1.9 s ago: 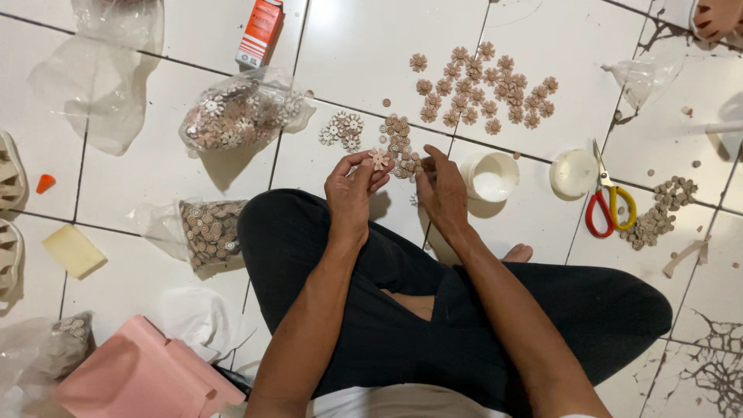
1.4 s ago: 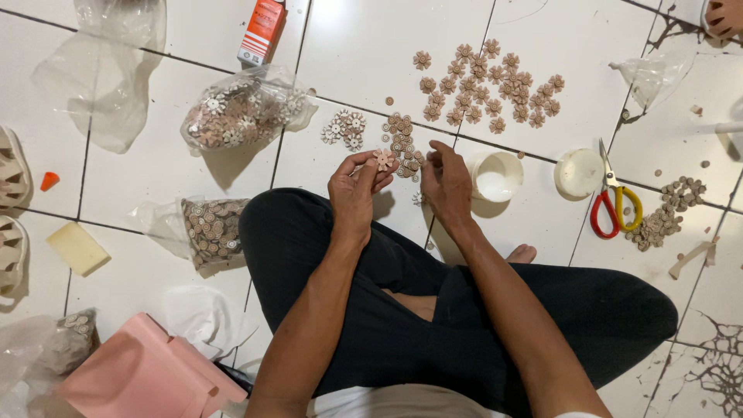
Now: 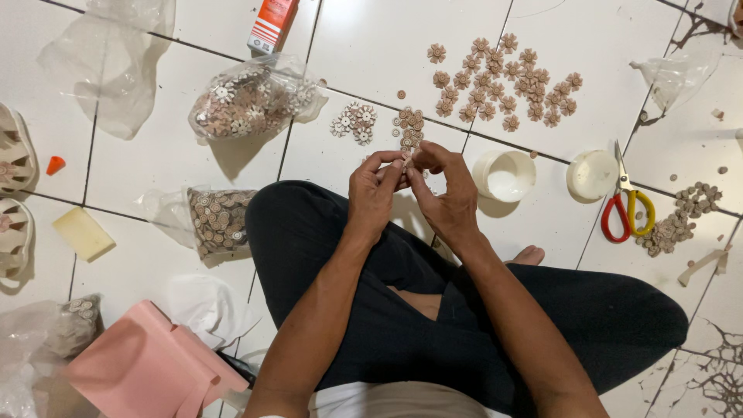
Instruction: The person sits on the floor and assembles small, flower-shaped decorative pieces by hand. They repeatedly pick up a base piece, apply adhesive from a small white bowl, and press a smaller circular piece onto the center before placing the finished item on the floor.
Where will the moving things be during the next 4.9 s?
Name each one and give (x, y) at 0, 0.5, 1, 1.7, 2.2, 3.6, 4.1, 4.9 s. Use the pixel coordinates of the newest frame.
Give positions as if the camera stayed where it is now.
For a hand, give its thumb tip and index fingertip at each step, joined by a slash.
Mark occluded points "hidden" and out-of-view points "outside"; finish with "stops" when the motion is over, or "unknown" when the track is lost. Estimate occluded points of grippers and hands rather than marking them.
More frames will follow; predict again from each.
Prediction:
pink flower-shaped piece: (405, 159) (407, 164) (406, 167) (407, 167) (403, 163) (419, 169) (432, 108) (423, 88)
left hand: (399, 163)/(408, 157) (401, 163)/(409, 156) (398, 159)/(413, 159) (410, 165)/(415, 160) (388, 154)/(415, 161) (411, 169)/(411, 170) (406, 164)/(405, 153) (391, 151)/(400, 155)
right hand: (411, 172)/(426, 143) (414, 170)/(430, 139) (416, 162)/(440, 131) (436, 160)/(446, 138) (432, 163)/(442, 140) (434, 163)/(447, 131) (442, 95)/(452, 62) (429, 109)/(428, 77)

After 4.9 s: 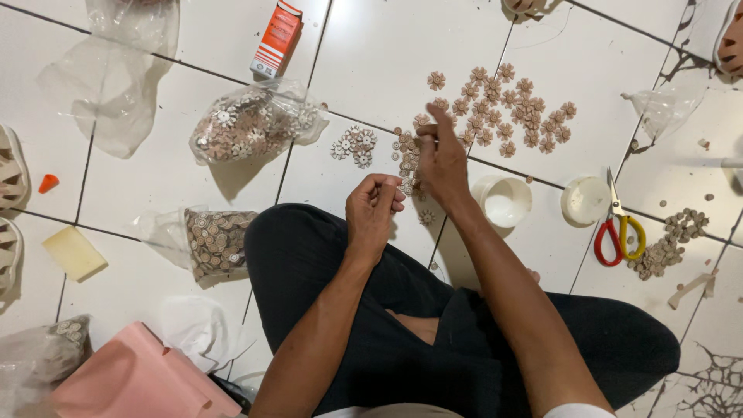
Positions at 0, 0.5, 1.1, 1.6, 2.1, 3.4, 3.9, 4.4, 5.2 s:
pink flower-shaped piece: hidden hidden hidden hidden (406, 179) (415, 194) (414, 194) (415, 196) (409, 190)
left hand: (393, 180)/(401, 184) (390, 180)/(391, 182) (367, 177)/(373, 175) (363, 178)/(370, 173) (374, 179)/(382, 173) (402, 190)/(408, 188) (406, 193)/(412, 188) (411, 195)/(417, 189) (396, 188)/(404, 186)
right hand: (430, 139)/(430, 108) (420, 161)/(419, 127) (362, 138)/(357, 107) (359, 147)/(362, 110) (407, 180)/(421, 140) (488, 225)/(500, 231) (420, 215)/(420, 198) (421, 214)/(421, 196) (444, 211)/(453, 186)

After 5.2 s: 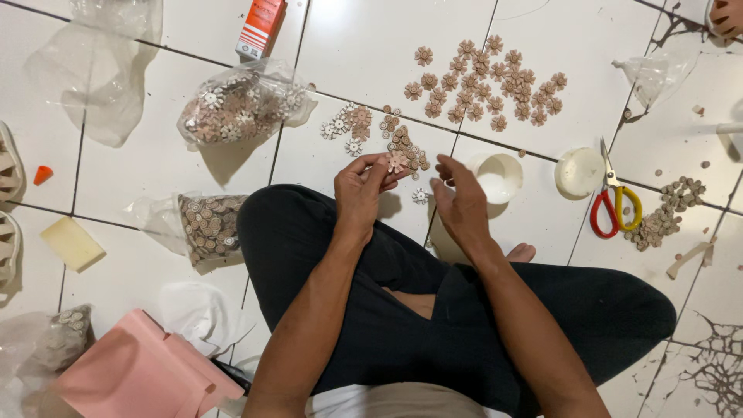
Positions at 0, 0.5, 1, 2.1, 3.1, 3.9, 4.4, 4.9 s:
pink flower-shaped piece: (397, 161) (394, 157) (393, 158) (405, 164) (405, 170) (407, 169) (421, 158) (417, 104)
left hand: (384, 159)/(393, 158) (380, 157)/(389, 155) (380, 156)/(388, 154) (393, 163)/(399, 159) (406, 170)/(407, 162) (406, 172)/(409, 162) (418, 181)/(394, 143) (397, 166)/(394, 156)
right hand: (434, 182)/(442, 157) (421, 194)/(423, 165) (421, 166)/(432, 136) (404, 174)/(422, 142) (426, 165)/(437, 141) (428, 163)/(437, 138) (425, 151)/(438, 124) (440, 97)/(441, 69)

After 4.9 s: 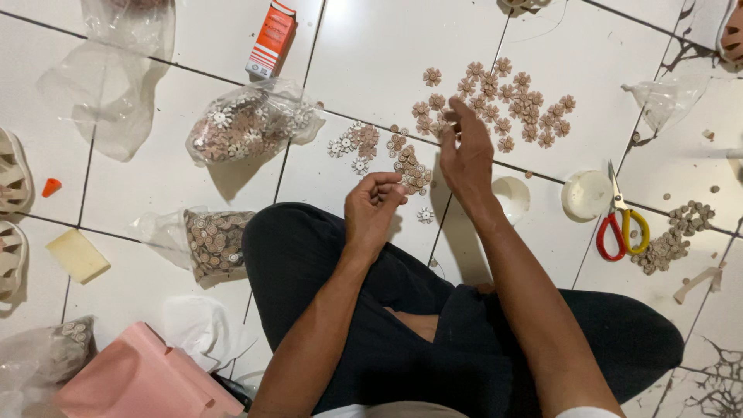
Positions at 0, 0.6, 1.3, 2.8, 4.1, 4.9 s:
pink flower-shaped piece: hidden hidden (428, 219) (417, 195) (420, 193) (411, 191)
left hand: (404, 190)/(401, 180) (373, 177)/(375, 173) (372, 177)/(374, 172) (415, 191)/(417, 188) (414, 193)/(420, 195) (400, 185)/(408, 191)
right hand: (448, 124)/(450, 96) (432, 183)/(450, 138) (433, 220)/(440, 182) (503, 182)/(526, 163) (424, 212)/(424, 197) (443, 188)/(453, 163)

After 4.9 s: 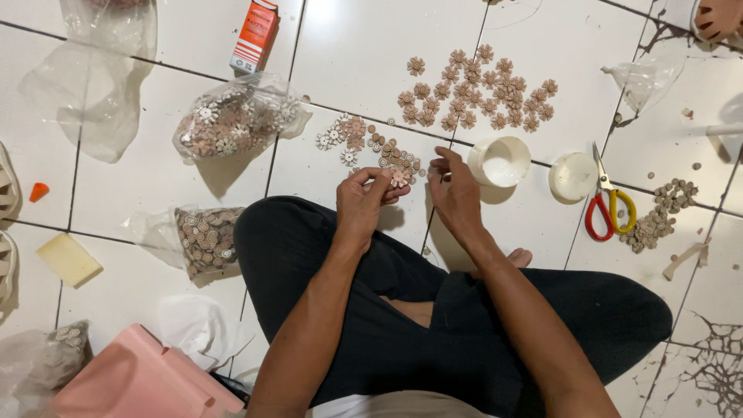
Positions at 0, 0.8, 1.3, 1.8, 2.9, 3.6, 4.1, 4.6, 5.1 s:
pink flower-shaped piece: (399, 178) (400, 177) (403, 179) (405, 177) (413, 186) (406, 187) (411, 185) (411, 187) (400, 176)
left hand: (388, 171)/(396, 176) (389, 172)/(395, 176) (389, 173)/(396, 178) (394, 175)/(400, 178) (409, 181)/(414, 183) (393, 170)/(415, 186) (412, 184)/(417, 186) (409, 186)/(411, 188) (404, 174)/(408, 176)
right hand: (430, 172)/(439, 147) (422, 180)/(424, 157) (434, 184)/(445, 160) (417, 178)/(430, 151) (422, 180)/(435, 153) (417, 183)/(431, 155) (423, 183)/(433, 156) (419, 185)/(431, 154) (464, 190)/(482, 146)

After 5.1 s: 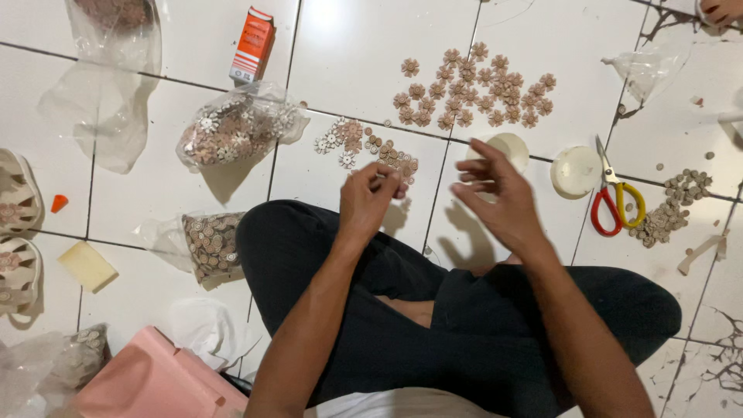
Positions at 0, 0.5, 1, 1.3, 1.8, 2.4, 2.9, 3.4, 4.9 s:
pink flower-shaped piece: (397, 176) (390, 85) stops
round white lid: (576, 172) (576, 172) (576, 172) (576, 172) (576, 172) (579, 168) (562, 180) stops
left hand: (396, 174)/(400, 177) (389, 81)/(387, 78) (328, 185)/(337, 168) (242, 284)/(238, 260) (142, 374)/(150, 347) (366, 239)/(371, 224) (497, 248)/(500, 229) (456, 270)/(491, 313) (336, 149)/(334, 151)
right hand: (454, 188)/(470, 143) (583, 253)/(608, 217) (660, 358)/(691, 324) outside (706, 244)/(695, 219) (587, 195)/(607, 169) (549, 244)/(531, 231) (538, 313)/(456, 295) (333, 183)/(333, 148)

